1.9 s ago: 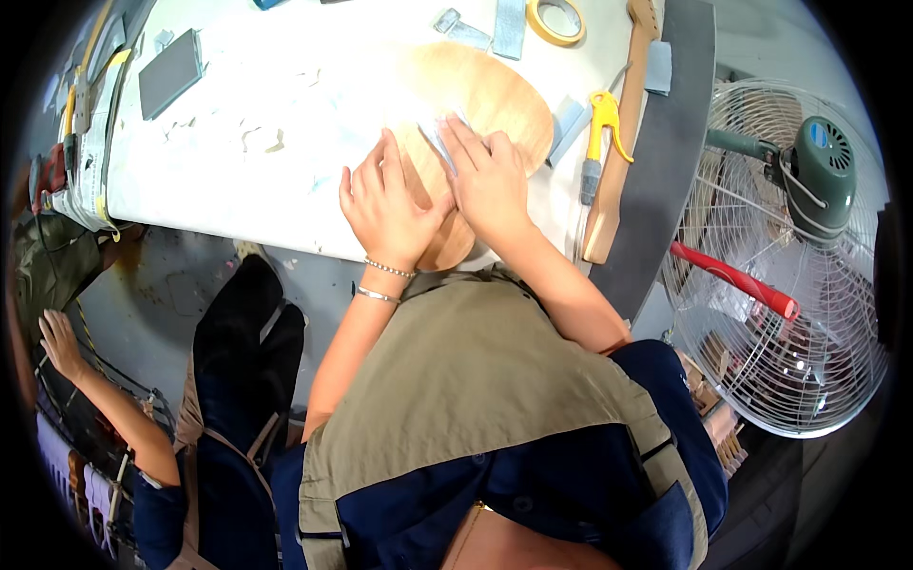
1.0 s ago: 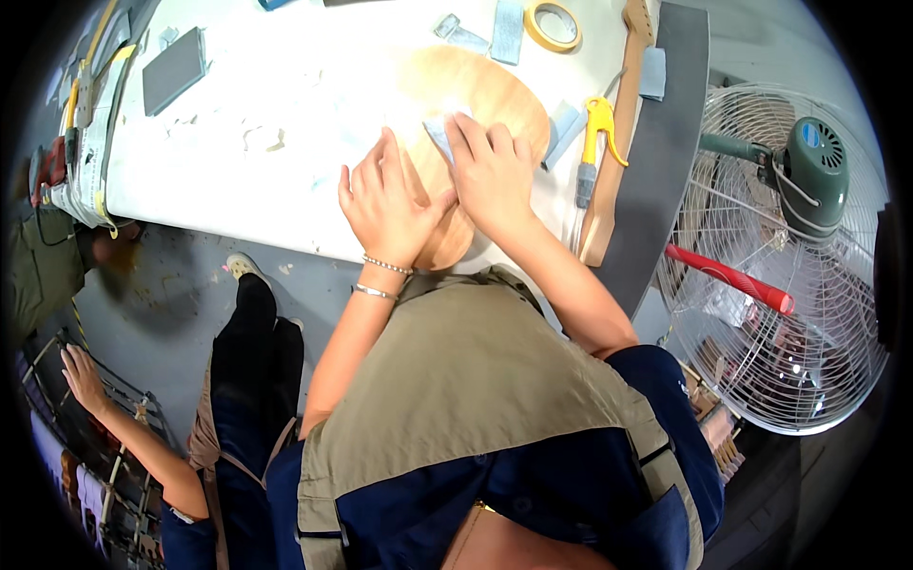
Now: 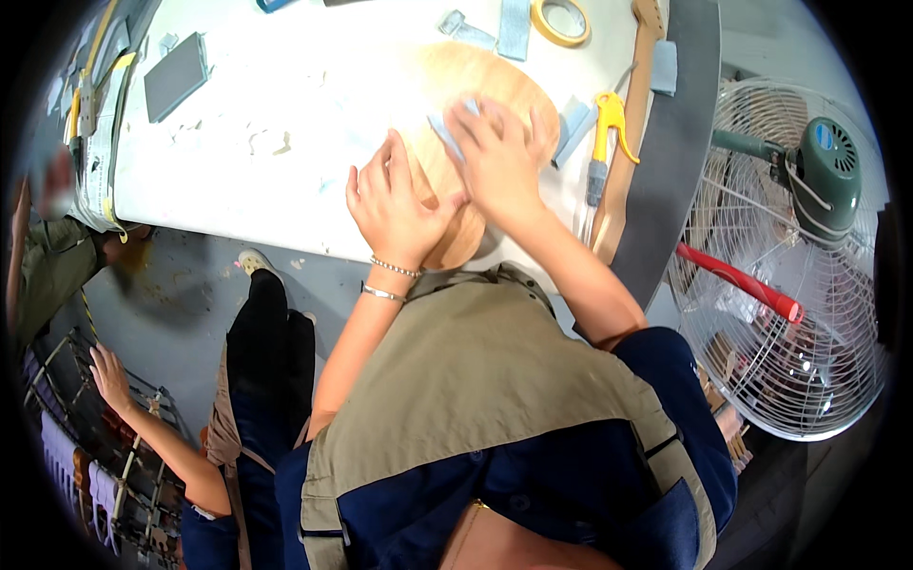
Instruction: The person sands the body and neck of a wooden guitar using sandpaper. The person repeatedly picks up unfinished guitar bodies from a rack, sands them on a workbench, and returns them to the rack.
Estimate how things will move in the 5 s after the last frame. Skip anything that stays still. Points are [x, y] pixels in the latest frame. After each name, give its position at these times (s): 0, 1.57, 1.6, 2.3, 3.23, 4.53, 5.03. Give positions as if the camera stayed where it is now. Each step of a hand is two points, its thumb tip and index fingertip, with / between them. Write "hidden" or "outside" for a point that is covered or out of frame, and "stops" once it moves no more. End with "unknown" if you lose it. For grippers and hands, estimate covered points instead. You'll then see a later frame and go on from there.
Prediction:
wooden guitar with taped fretboard: [456, 150] [461, 152] [460, 149] [466, 149] [403, 200] [374, 330] [365, 322]
small folded blue-grey sandpaper: [451, 131] [434, 87] [430, 81] hidden hidden hidden hidden
long folded blue-grey sandpaper: [573, 130] [573, 130] [573, 130] [573, 130] [574, 121] [361, 262] [373, 320]
left hand: [468, 192]/[392, 133] [475, 195]/[391, 129] [474, 193]/[390, 127] [473, 196]/[371, 126] [329, 307]/[340, 286] [333, 436]/[312, 420] [326, 427]/[312, 414]
right hand: [458, 149]/[453, 119] [454, 133]/[442, 101] [453, 133]/[442, 100] [396, 121]/[385, 68] [561, 129]/[571, 114] [360, 246]/[321, 208] [408, 307]/[367, 274]

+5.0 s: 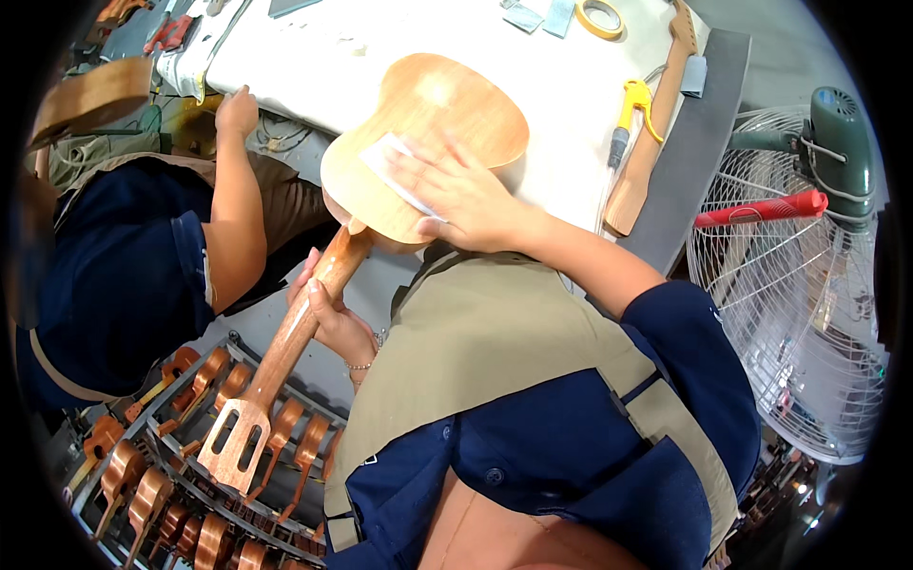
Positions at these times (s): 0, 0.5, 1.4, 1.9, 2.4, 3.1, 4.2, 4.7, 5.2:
wooden guitar with taped fretboard: [392, 185] [402, 168] [451, 48] [443, 54] [461, 57] [476, 68] [474, 55] [449, 75] [431, 103]
long folded blue-grey sandpaper: [399, 171] [467, 131] [637, 149] [560, 67] [524, 77] [606, 67] [633, 40] [661, 39] [632, 51]
left hand: [313, 280]/[306, 268] [302, 260]/[297, 249] [570, 71]/[557, 51] [467, 70]/[459, 10] [463, 67]/[463, 19] [464, 73]/[470, 28] [474, 79]/[473, 9] [441, 101]/[461, 73] [473, 144]/[479, 103]
right hand: [435, 192]/[407, 142] [456, 185]/[456, 130] [631, 154]/[627, 136] [562, 103]/[559, 59] [516, 117]/[517, 59] [568, 99]/[587, 65] [629, 54]/[635, 38] [645, 54]/[663, 41] [612, 78]/[626, 53]

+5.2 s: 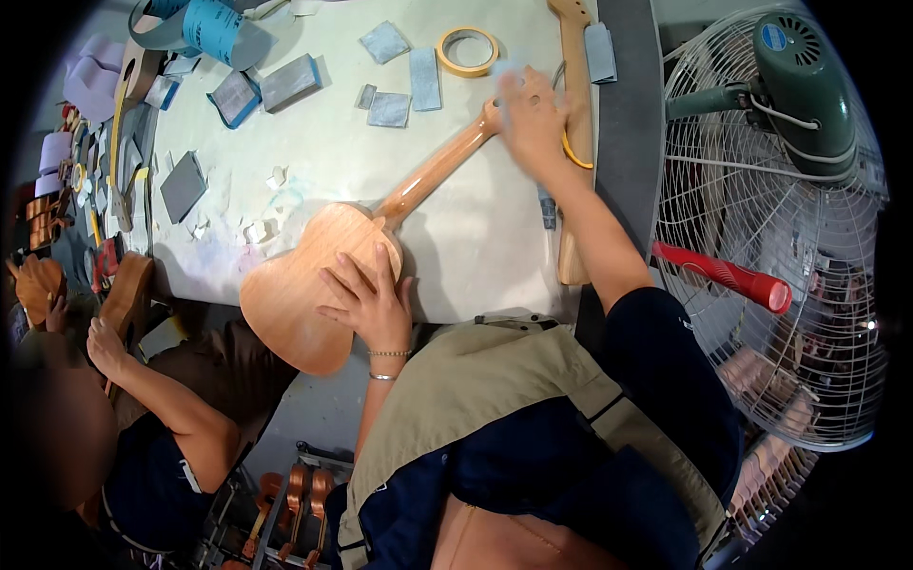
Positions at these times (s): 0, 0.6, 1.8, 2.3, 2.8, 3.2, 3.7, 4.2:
wooden guitar with taped fretboard: [340, 268] [344, 261] [335, 289] [334, 263] [352, 279] [363, 292] [364, 266] [385, 278]
long folded blue-grey sandpaper: [509, 78] [447, 154] [393, 223] [403, 178] [479, 100] [509, 85] [489, 90] [574, 90]
left hand: [398, 278]/[380, 246] [347, 230]/[324, 203] [387, 265]/[341, 226] [356, 242]/[314, 197] [390, 270]/[347, 225] [407, 277]/[358, 235] [441, 179]/[432, 167] [441, 187]/[434, 166]
right hand: [503, 115]/[506, 79] [443, 198]/[434, 153] [414, 258]/[392, 220] [416, 209]/[403, 167] [463, 149]/[463, 107] [506, 113]/[512, 81] [490, 121]/[495, 91] [565, 113]/[574, 94]

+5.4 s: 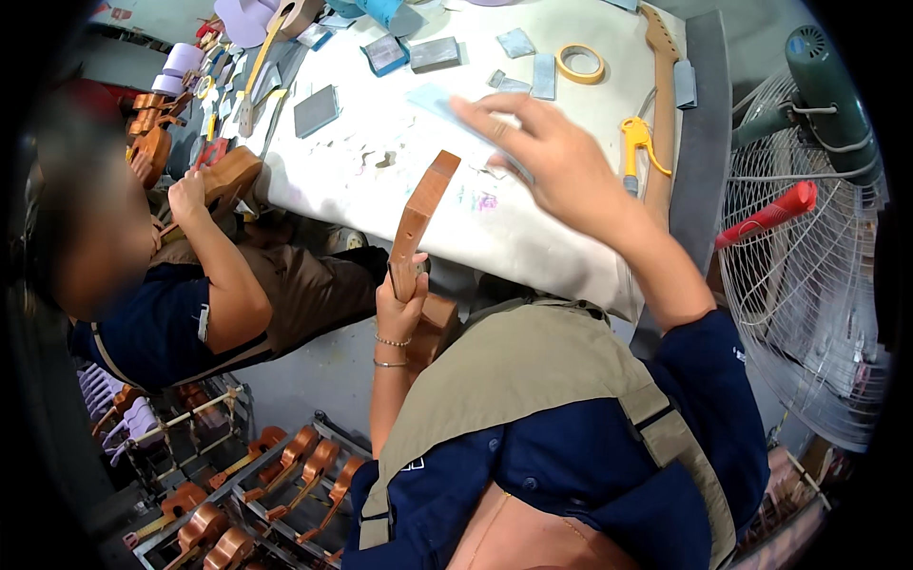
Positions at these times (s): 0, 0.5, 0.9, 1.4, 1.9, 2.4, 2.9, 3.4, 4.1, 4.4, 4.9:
wooden guitar with taped fretboard: [417, 306] [418, 321] [404, 354] [422, 362] [420, 359] [423, 370] [436, 451] [422, 474] [431, 542] [430, 563] [443, 560]
long folded blue-grey sandpaper: [459, 121] [487, 128] [474, 172] [435, 228] [473, 194] [568, 305] stops
yellow air blow gun: [633, 147] [633, 147] [633, 147] [633, 147] [633, 147] [633, 147] [587, 177] [429, 497] [451, 437] [440, 422] [439, 433]
left hand: [428, 275]/[423, 257] [424, 282]/[420, 264] [441, 288]/[431, 272] [450, 294]/[441, 282] [451, 295]/[441, 285] [421, 342]/[395, 337] [398, 447]/[398, 448] [400, 480]/[401, 481] outside outside outside
right hand: [498, 157]/[452, 121] [517, 149]/[481, 125] [505, 203]/[484, 174] [477, 255]/[450, 227] [495, 233]/[478, 199] [578, 132]/[624, 102] [588, 208]/[585, 171] [445, 508]/[430, 492] [474, 452]/[473, 430] [460, 433]/[456, 417] [463, 441]/[458, 429]

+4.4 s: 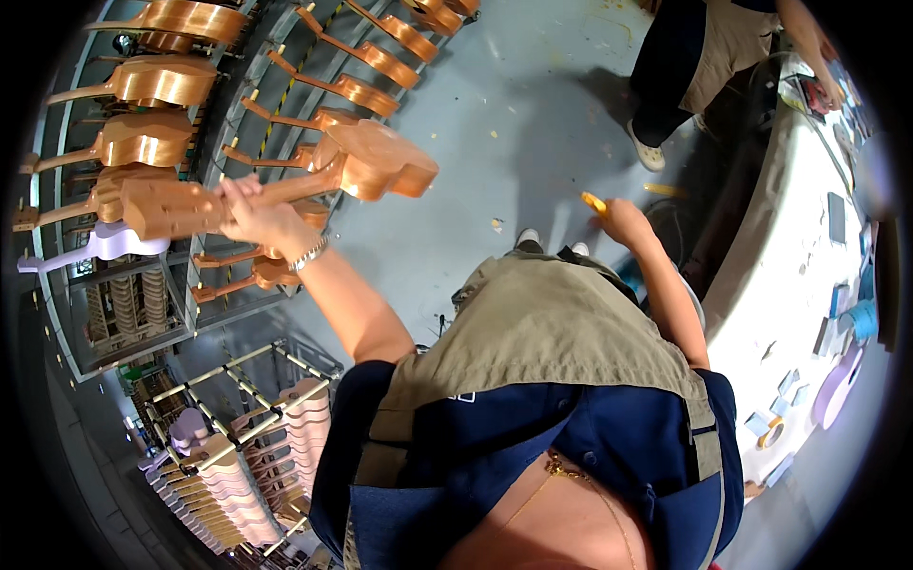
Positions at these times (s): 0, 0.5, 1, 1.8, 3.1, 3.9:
wooden guitar with taped fretboard: [357, 164] [375, 191] [339, 165] [348, 229] [590, 189] [346, 245]
yellow air blow gun: [595, 204] [575, 196] [535, 183] [537, 196] [749, 403] hidden
left hand: [224, 184]/[221, 186] [228, 227]/[212, 201] [198, 212]/[184, 199] [223, 301]/[211, 297] [528, 70]/[526, 68] [308, 236]/[303, 242]
right hand: [578, 227]/[590, 222] [564, 227]/[570, 219] [519, 203]/[536, 191] [535, 228]/[545, 227] [746, 383]/[743, 395] [576, 190]/[565, 173]

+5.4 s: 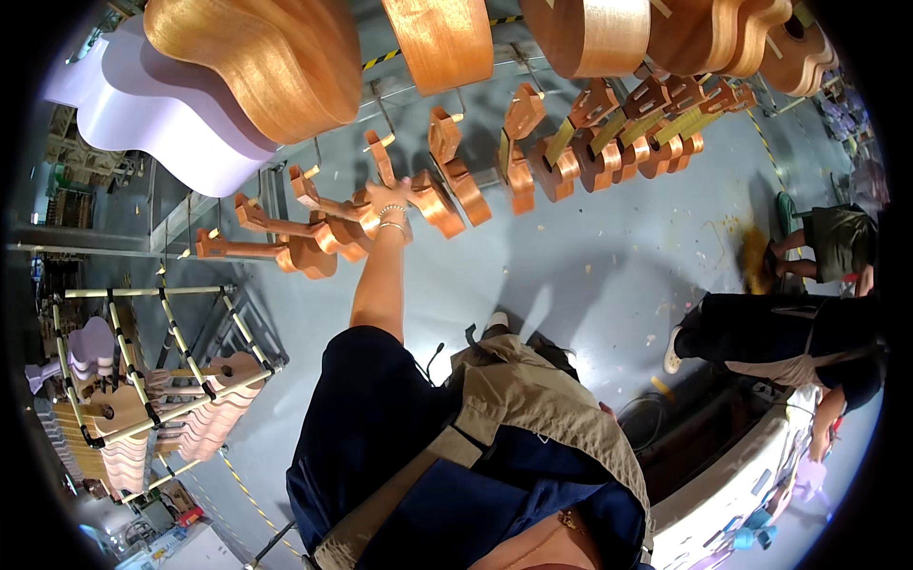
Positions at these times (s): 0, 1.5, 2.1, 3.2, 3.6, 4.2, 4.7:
wooden guitar with taped fretboard: [425, 199] [696, 403] hidden hidden hidden hidden hidden
wooden guitar with taped fretboard: [462, 185] [689, 421] [705, 450] [688, 465] [690, 477] [730, 527] [721, 543]
long folded blue-grey sandpaper: hidden outside outside [664, 569] [696, 526] [672, 568] [670, 569]
left hand: [414, 177]/[389, 177] [737, 377]/[732, 387] [786, 380]/[778, 390] [756, 442]/[746, 453] [753, 453]/[743, 461] [755, 549]/[748, 547] outside/[734, 565]
right hand: [596, 414]/[598, 406] [634, 467]/[631, 458] [682, 524]/[685, 510] [661, 566]/[662, 568] [681, 535]/[695, 534] [673, 566]/outside [671, 569]/outside

